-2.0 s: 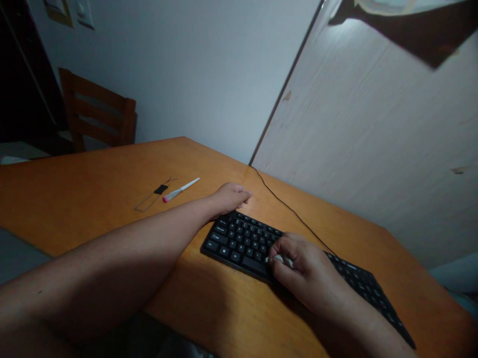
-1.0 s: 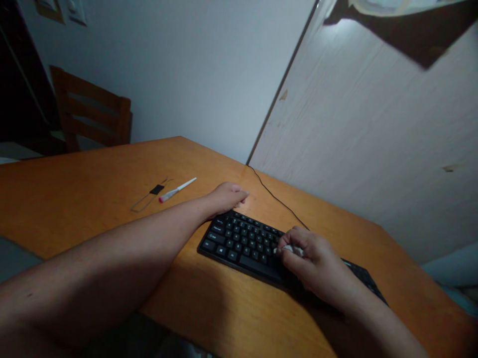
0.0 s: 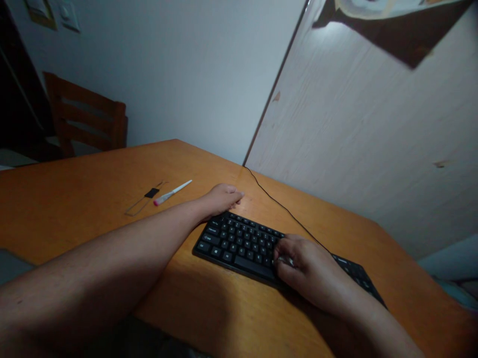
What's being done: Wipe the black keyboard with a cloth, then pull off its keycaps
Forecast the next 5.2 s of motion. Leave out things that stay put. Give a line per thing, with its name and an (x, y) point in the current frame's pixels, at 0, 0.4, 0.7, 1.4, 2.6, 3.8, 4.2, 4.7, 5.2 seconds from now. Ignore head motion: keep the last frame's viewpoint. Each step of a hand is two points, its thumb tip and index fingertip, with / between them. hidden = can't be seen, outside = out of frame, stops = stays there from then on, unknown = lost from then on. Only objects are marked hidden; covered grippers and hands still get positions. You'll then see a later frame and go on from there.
small crumpled white cloth: (286, 261) (296, 264) (295, 266) (300, 274) (301, 247) (268, 224) (262, 228) (259, 232) (258, 230)
right hand: (287, 263)/(280, 266) (296, 266)/(289, 268) (297, 270)/(290, 271) (306, 282)/(297, 283) (292, 247)/(293, 250) (264, 231)/(259, 232) (260, 233)/(253, 233) (256, 236)/(251, 238) (255, 236)/(251, 237)

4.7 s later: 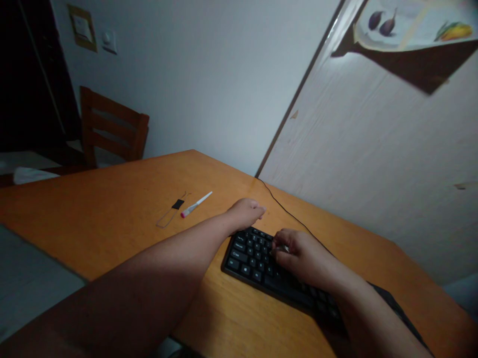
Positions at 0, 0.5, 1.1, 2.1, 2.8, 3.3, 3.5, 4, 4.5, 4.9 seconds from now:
small crumpled white cloth: (284, 249) (284, 247) (275, 257) (270, 267) (281, 239) (296, 226) (294, 226) (293, 228) (297, 227) (290, 234)
left hand: (265, 209)/(260, 219) (265, 209)/(259, 219) (265, 210)/(260, 219) (265, 209)/(260, 219) (267, 206)/(261, 216) (291, 209)/(278, 231) (291, 212)/(279, 233) (292, 218)/(280, 232) (287, 225)/(279, 231) (265, 209)/(260, 215)
right hand: (281, 253)/(275, 255) (280, 252)/(275, 254) (276, 261)/(269, 262) (270, 273)/(263, 275) (270, 239)/(271, 244) (286, 221)/(286, 221) (283, 222)/(283, 219) (281, 228)/(280, 223) (286, 223)/(285, 229) (282, 233)/(281, 238)

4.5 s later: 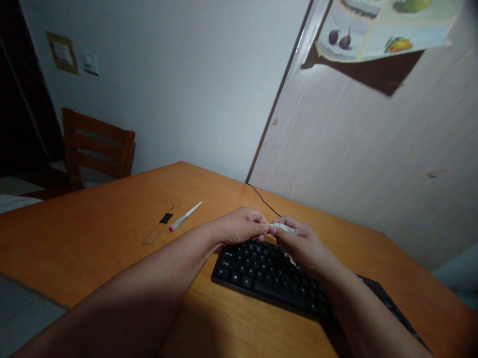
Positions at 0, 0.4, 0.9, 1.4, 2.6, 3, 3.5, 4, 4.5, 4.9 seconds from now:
small crumpled white cloth: (284, 230) (279, 238) (277, 240) (273, 236) (272, 237) (271, 236) (268, 235) (266, 235) (267, 233) (262, 233)
left hand: (274, 229)/(267, 236) (254, 215)/(250, 221) (251, 218)/(246, 226) (251, 216)/(245, 224) (251, 213)/(247, 221) stops
right hand: (272, 227)/(273, 233) (271, 238)/(271, 242) (269, 244)/(269, 246) (272, 246)/(271, 244) (272, 245)/(271, 246) (271, 245)/(272, 245) (266, 243)/(265, 244) (264, 241)/(262, 243) (263, 240)/(263, 241) (258, 240)/(257, 241)

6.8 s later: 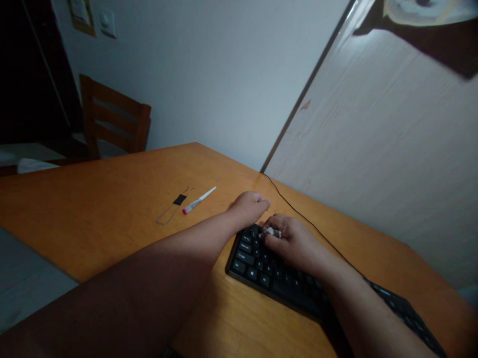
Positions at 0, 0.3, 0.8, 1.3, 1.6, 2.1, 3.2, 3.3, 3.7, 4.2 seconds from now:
small crumpled white cloth: (273, 232) (273, 231) (269, 232) (270, 233) (264, 238) (257, 239) (262, 244) (263, 246) (264, 247) (262, 258)
right hand: (270, 238)/(269, 241) (267, 235)/(265, 237) (264, 235)/(263, 239) (263, 237)/(260, 239) (259, 242)/(256, 246) (254, 241)/(250, 244) (258, 249)/(253, 253) (259, 250)/(254, 254) (258, 251)/(252, 255) (259, 264)/(253, 271)

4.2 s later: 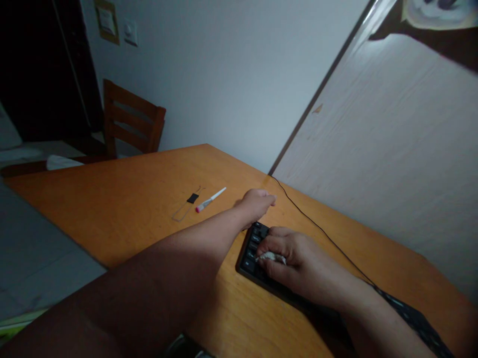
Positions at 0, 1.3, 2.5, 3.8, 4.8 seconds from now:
small crumpled white cloth: (272, 258) (310, 263) (336, 271) (327, 273) (353, 301)
right hand: (268, 263)/(263, 270) (309, 270)/(305, 270) (331, 276)/(328, 275) (320, 278)/(318, 281) (352, 309)/(349, 310)

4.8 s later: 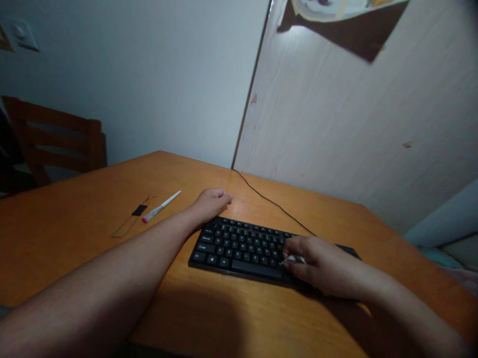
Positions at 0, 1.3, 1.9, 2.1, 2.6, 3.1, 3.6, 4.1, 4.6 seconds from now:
small crumpled white cloth: (295, 260) (309, 253) (315, 249) (317, 245) (314, 247) (316, 233) (320, 242) (323, 238) (315, 231)
left hand: (233, 198)/(228, 206) (269, 299)/(270, 227) (274, 296)/(271, 225) (291, 302)/(283, 227) (297, 299)/(294, 232) (314, 311)/(310, 247) (313, 307)/(308, 250) (314, 307)/(308, 251) (317, 307)/(310, 251)
right hand: (295, 267)/(293, 268) (311, 262)/(308, 260) (321, 257)/(315, 255) (319, 256)/(313, 254) (318, 255)/(313, 253) (315, 236)/(312, 236) (323, 250)/(318, 249) (321, 246)/(318, 245) (313, 234)/(312, 236)

